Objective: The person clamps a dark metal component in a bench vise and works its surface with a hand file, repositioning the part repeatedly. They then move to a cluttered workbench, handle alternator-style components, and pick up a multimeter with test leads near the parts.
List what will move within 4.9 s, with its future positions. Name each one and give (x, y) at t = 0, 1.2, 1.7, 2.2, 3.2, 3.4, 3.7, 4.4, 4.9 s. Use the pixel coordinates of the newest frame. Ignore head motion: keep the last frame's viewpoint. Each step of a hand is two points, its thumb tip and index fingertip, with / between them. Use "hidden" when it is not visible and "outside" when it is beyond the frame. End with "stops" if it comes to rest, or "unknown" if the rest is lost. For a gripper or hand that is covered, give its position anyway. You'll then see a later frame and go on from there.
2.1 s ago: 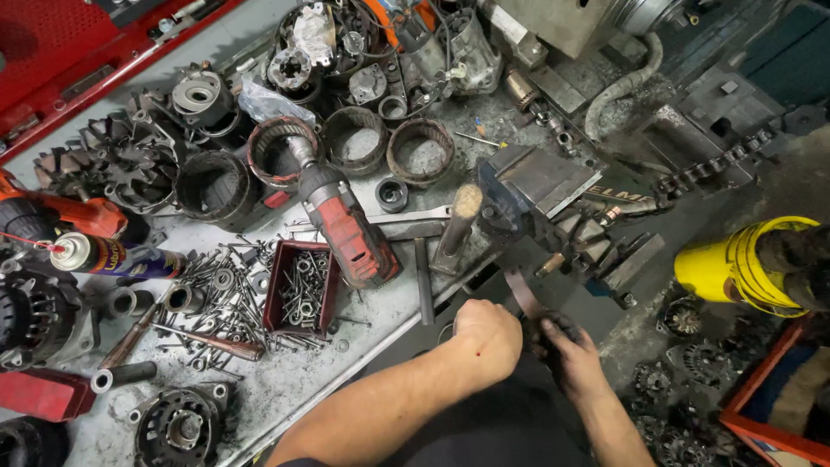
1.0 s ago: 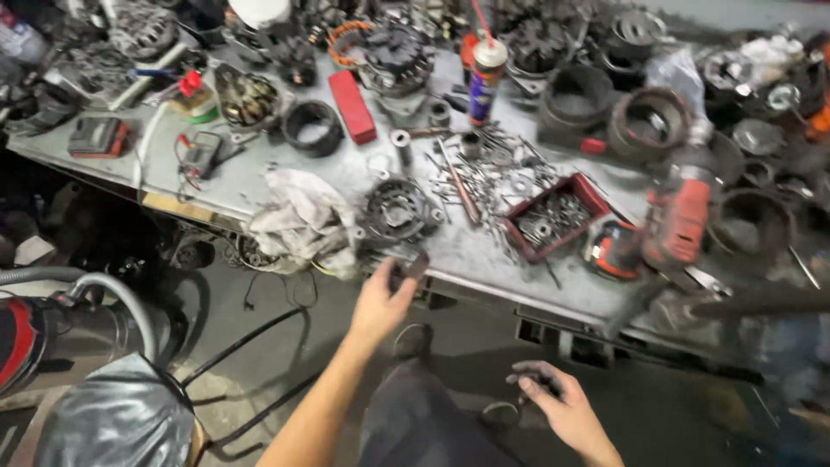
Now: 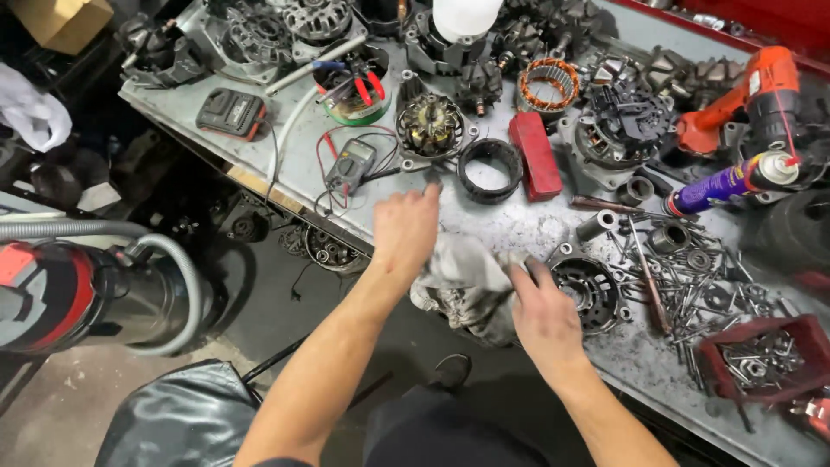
dirty white rag: (467, 285) (453, 273) (451, 275) (457, 282) (451, 271) (457, 275) (507, 296) (481, 287) (470, 274)
left hand: (426, 205)/(429, 201) (511, 262)/(504, 270) (501, 270)/(492, 278) (504, 282)/(495, 286) (496, 270)/(488, 278) (507, 264)/(505, 271) (488, 240)/(490, 237) (494, 240)/(489, 242) (455, 229)/(448, 229)
right hand: (522, 288)/(505, 266) (512, 311)/(502, 279) (512, 310)/(511, 287) (535, 310)/(524, 284) (498, 323)/(482, 298) (528, 301)/(516, 275) (550, 308)/(565, 278) (495, 308)/(499, 284) (530, 243)/(570, 205)

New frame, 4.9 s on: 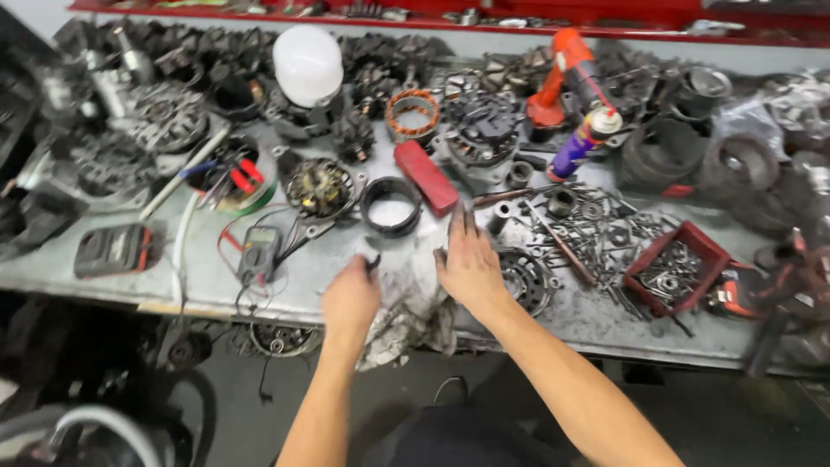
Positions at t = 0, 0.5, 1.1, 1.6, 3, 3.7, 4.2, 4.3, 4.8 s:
strip of emery cloth: hidden hidden outside outside outside (817, 383) outside outside outside
left hand: (372, 271)/(367, 273) (448, 319)/(454, 317) (778, 445)/(777, 435) outside outside (826, 390)/(815, 390) outside outside outside
right hand: (441, 256)/(458, 209) (534, 339)/(548, 307) outside outside outside outside (825, 466)/outside (821, 466)/outside outside

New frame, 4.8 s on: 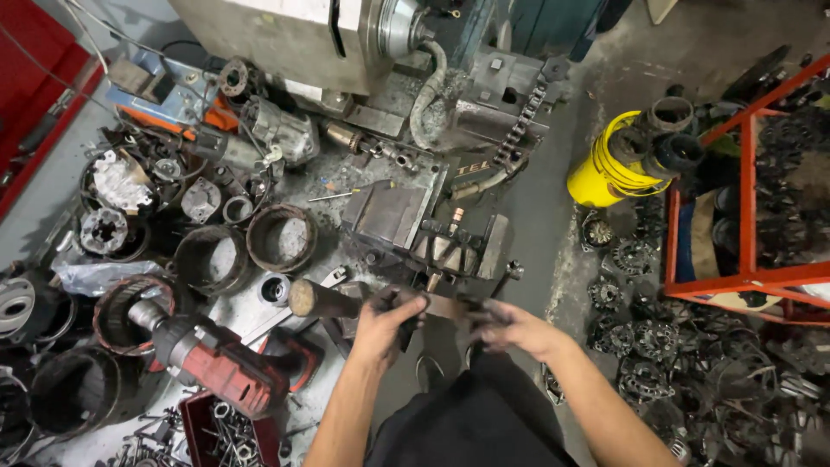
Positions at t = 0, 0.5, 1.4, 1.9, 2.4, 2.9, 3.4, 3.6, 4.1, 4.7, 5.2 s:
strip of emery cloth: (444, 306) (434, 282) (434, 276) (439, 276) (456, 281) (458, 320) (464, 335) (470, 335) (470, 340) (442, 311) (433, 280)
red and black cordless impact wrench: (218, 363) (218, 363) (218, 363) (218, 363) (218, 363) (218, 363) (178, 334) (186, 347) (197, 346) stops
left hand: (425, 301)/(414, 295) (423, 267)/(405, 274) (423, 266)/(412, 271) (423, 270)/(414, 281) (428, 292)/(422, 302) (283, 338)/(281, 340) (192, 318)/(171, 317) (205, 343)/(194, 342) (203, 271)/(118, 246) (435, 316)/(427, 319) (419, 268)/(403, 274)
right hand: (468, 334)/(476, 304) (447, 291)/(448, 294) (441, 283)/(457, 287) (444, 281)/(460, 287) (470, 295)/(481, 297) (476, 325)/(476, 324) (483, 340)/(483, 336) (488, 339)/(487, 337) (479, 340)/(483, 336) (459, 323)/(460, 309) (445, 286)/(452, 291)

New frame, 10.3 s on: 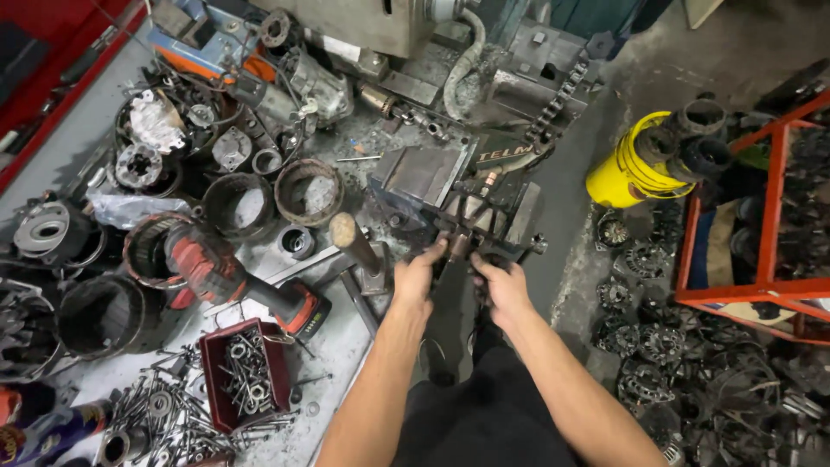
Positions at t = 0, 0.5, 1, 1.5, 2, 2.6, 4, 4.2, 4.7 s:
strip of emery cloth: (459, 246) (455, 245) (458, 247) (459, 282) (457, 284) (470, 264) (478, 265) (481, 266) (472, 262)
left hand: (445, 235)/(430, 247) (442, 235)/(430, 243) (444, 238)/(424, 248) (435, 272)/(426, 278) (434, 265)/(421, 259) (457, 252)/(432, 243) (456, 247)/(449, 245) (457, 247)/(432, 244) (445, 238)/(440, 246)
right hand: (469, 256)/(473, 265) (469, 253)/(473, 261) (469, 258)/(474, 267) (486, 293)/(488, 301) (483, 301)/(487, 286) (478, 274)/(479, 266) (498, 290)/(500, 306) (497, 291)/(493, 299) (480, 274)/(476, 280)

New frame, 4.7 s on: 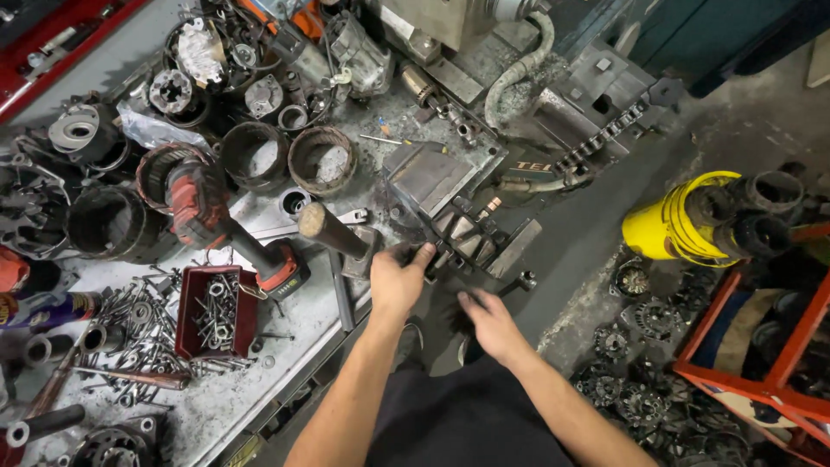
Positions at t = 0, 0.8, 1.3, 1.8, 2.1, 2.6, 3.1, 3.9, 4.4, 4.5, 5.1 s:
strip of emery cloth: (451, 279) (453, 281) (456, 276) (455, 276) (453, 278) (435, 263) (447, 271) (457, 280) (463, 293) (461, 296) (464, 288)
left hand: (430, 249)/(425, 254) (440, 265)/(439, 266) (418, 252)/(420, 253) (425, 256)/(425, 259) (425, 263)/(426, 266) (401, 230)/(402, 236) (429, 247)/(422, 250) (449, 278)/(451, 266) (447, 266)/(431, 259) (448, 267)/(431, 259) (447, 269)/(438, 256)
right hand: (456, 294)/(453, 296) (451, 303)/(446, 301) (460, 288)/(454, 283) (453, 284)/(449, 288) (456, 290)/(450, 291) (457, 275)/(467, 296) (457, 283)/(463, 300) (458, 290)/(455, 286) (461, 306)/(452, 313) (459, 310)/(451, 323) (469, 299)/(464, 308)

